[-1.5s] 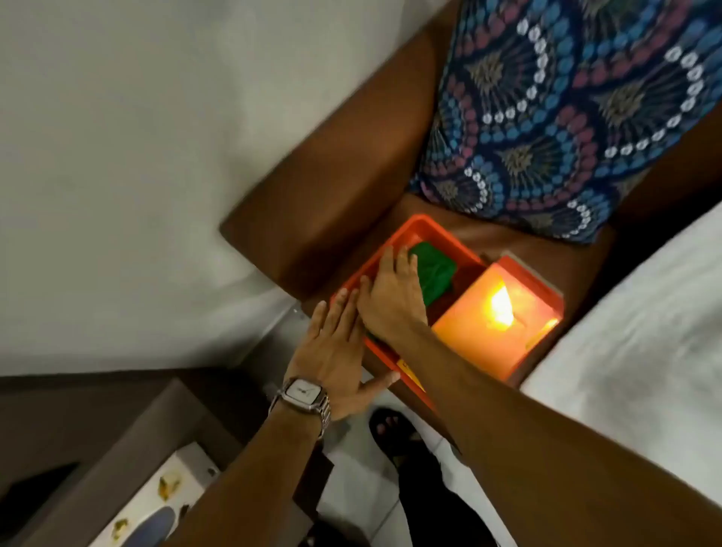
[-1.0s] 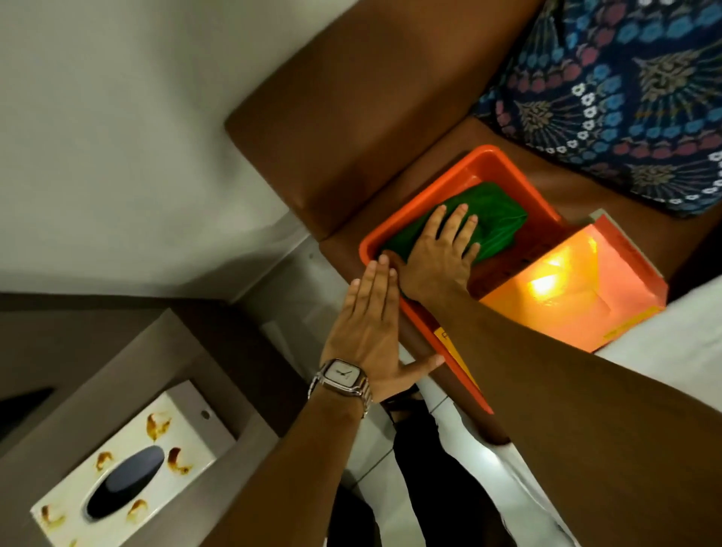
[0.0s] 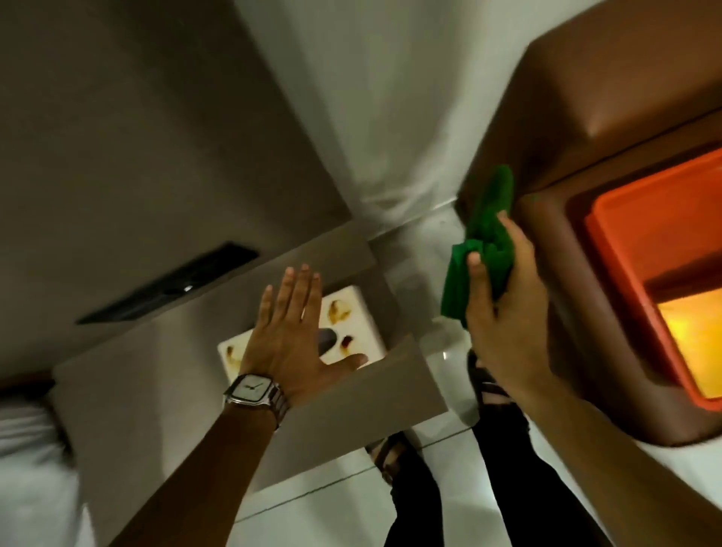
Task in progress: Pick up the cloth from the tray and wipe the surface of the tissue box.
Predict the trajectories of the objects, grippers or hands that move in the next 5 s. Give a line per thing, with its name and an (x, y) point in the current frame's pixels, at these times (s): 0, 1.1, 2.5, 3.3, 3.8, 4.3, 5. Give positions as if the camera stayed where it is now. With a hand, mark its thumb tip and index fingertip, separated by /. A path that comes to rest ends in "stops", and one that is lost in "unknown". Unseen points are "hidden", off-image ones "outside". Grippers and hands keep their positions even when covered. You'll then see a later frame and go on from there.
green cloth: (479, 250) (265, 337) (302, 330) (321, 326) (291, 332) (304, 328) (323, 322)
white tissue box lid: (307, 342) (316, 339) (322, 339) stops
left hand: (359, 361)/(306, 279) (260, 416)/(222, 338) (277, 413)/(224, 338) (281, 414)/(223, 336) (273, 412)/(225, 335) (278, 418)/(218, 350) (283, 415)/(224, 343)
right hand: (458, 266)/(479, 226) (252, 365)/(251, 326) (270, 345)/(292, 300) (304, 347)/(317, 299) (277, 361)/(277, 315) (280, 341)/(286, 296) (316, 336)/(320, 291)

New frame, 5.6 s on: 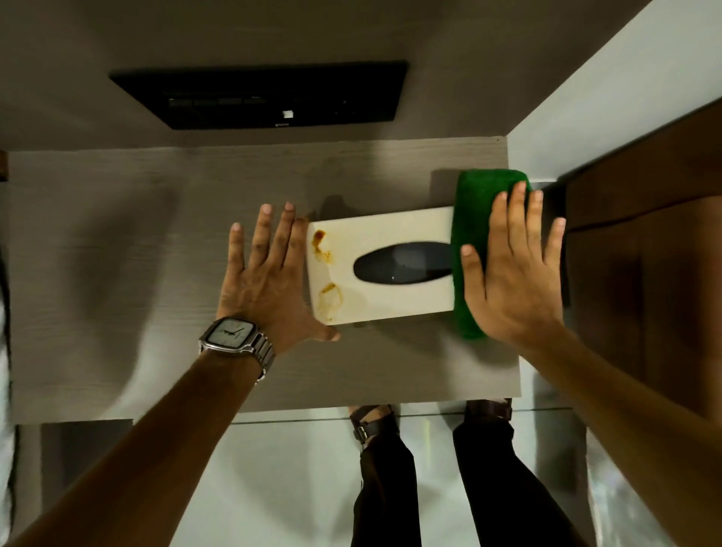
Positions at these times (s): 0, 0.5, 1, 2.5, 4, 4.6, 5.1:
green cloth: (485, 237) (486, 244) (481, 244) (363, 240) (322, 262) (323, 254) (330, 256)
left hand: (342, 334)/(299, 214) (336, 337)/(296, 216) (336, 338)/(297, 217) (386, 268)/(368, 213) (347, 273)/(315, 228) (356, 236)/(312, 204) (365, 239)/(319, 204)
right hand: (465, 247)/(505, 199) (466, 264)/(488, 215) (447, 269)/(469, 218) (450, 216)/(461, 177) (434, 221)/(450, 177) stops

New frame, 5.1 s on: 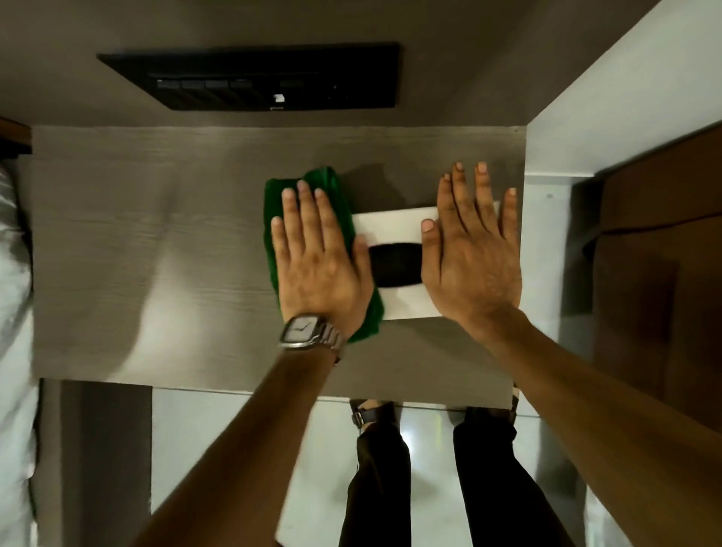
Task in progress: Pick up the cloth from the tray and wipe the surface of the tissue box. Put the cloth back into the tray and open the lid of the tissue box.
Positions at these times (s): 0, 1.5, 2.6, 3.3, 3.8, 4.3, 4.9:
green cloth: (319, 248) (390, 245) (427, 268) (492, 266) (610, 265) outside outside
white tissue box lid: (399, 264) (416, 256) (413, 263) (405, 260) (392, 263) stops
left hand: (355, 233)/(312, 194) (341, 329)/(313, 200) (340, 323)/(317, 201) (337, 333)/(315, 203) (441, 353)/(391, 212) outside outside
right hand: (430, 218)/(453, 172) (352, 255)/(379, 203) (361, 281)/(394, 229) (459, 227)/(484, 180) (616, 231)/(655, 186) outside outside

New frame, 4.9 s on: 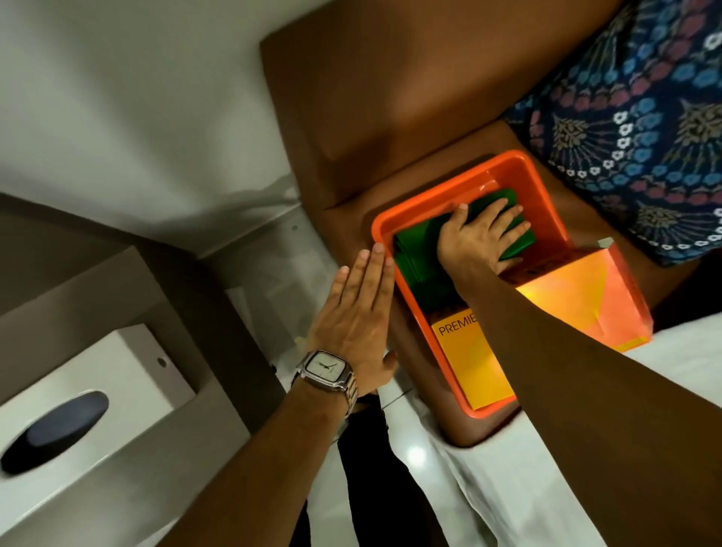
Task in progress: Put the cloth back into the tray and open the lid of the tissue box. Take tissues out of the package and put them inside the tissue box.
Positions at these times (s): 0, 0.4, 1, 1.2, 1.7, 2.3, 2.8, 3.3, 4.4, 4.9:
green cloth: (446, 250) (451, 247) (457, 231) stops
white tissue box lid: (68, 426) (68, 426) (68, 421) (83, 413) (80, 413) (36, 411) (132, 495) (127, 484) hidden hidden
orange tissue package: (547, 318) (547, 318) (547, 318) (547, 318) (547, 318) (547, 318) (547, 318) (547, 318) (502, 315) (551, 323)
left hand: (401, 354)/(386, 255) (394, 350)/(380, 253) (19, 462)/outside (11, 461)/(6, 479) (0, 459)/outside outside (53, 540)/outside (50, 524)/(25, 539) (632, 279)/(594, 256) outside/(706, 267)
right hand: (464, 205)/(504, 202) (460, 201)/(500, 195) (94, 396)/(167, 339) (90, 400)/(165, 351) (100, 386)/(158, 353) (58, 393)/(120, 342) (145, 476)/(195, 434) (122, 476)/(195, 422) (639, 317)/(629, 313) outside/(690, 335)

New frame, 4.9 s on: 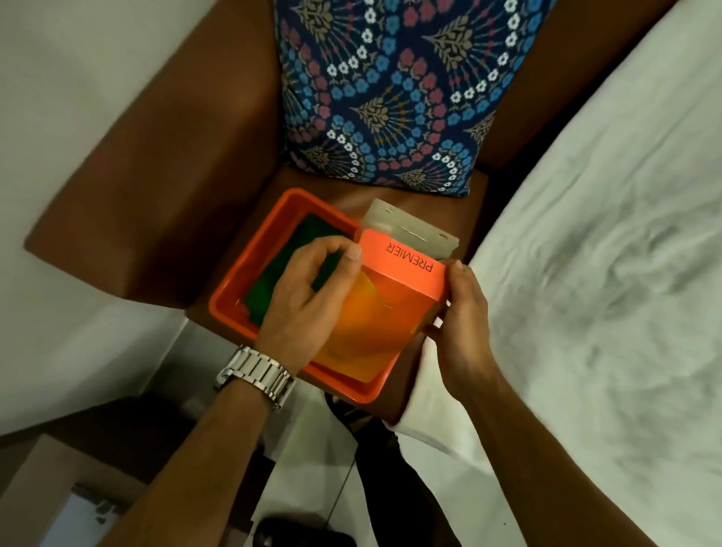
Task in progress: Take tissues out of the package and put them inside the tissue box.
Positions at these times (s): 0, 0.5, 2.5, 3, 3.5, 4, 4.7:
orange tissue package: (378, 299) (368, 306) (369, 304) (333, 336) (333, 336) (333, 336) hidden
stack of white tissues: hidden (377, 280) (445, 190) (231, 370) (57, 517) outside outside
left hand: (355, 245)/(362, 239) (359, 269)/(335, 288) (345, 205)/(336, 207) (315, 176)/(340, 215) outside/(30, 477) outside outside
right hand: (456, 263)/(427, 267) (394, 274)/(424, 257) (418, 219)/(463, 207) unknown

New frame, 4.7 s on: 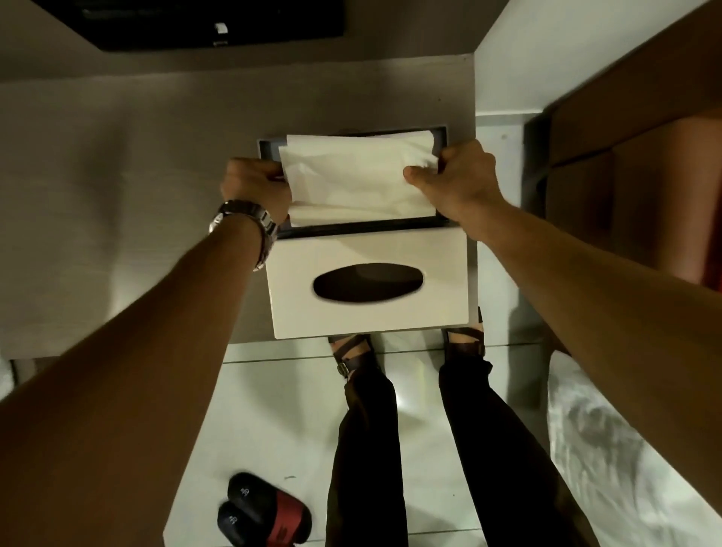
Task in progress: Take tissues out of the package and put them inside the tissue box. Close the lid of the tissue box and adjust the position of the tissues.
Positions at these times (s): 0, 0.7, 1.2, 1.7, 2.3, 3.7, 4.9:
white tissue box lid: (368, 282) (368, 282) (371, 274) (363, 178) (358, 172) (366, 185) (365, 180)
left hand: (285, 183)/(297, 176) (274, 193)/(275, 191) (308, 263)/(294, 267) (284, 143)/(263, 161) (290, 126)/(269, 158) (258, 143)/(272, 171) (261, 129)/(251, 160)
right hand: (405, 164)/(428, 167) (431, 157)/(449, 184) (436, 258)/(455, 245) (479, 128)/(470, 141) (446, 117)/(463, 130) (461, 109)/(455, 144) (462, 108)/(463, 133)

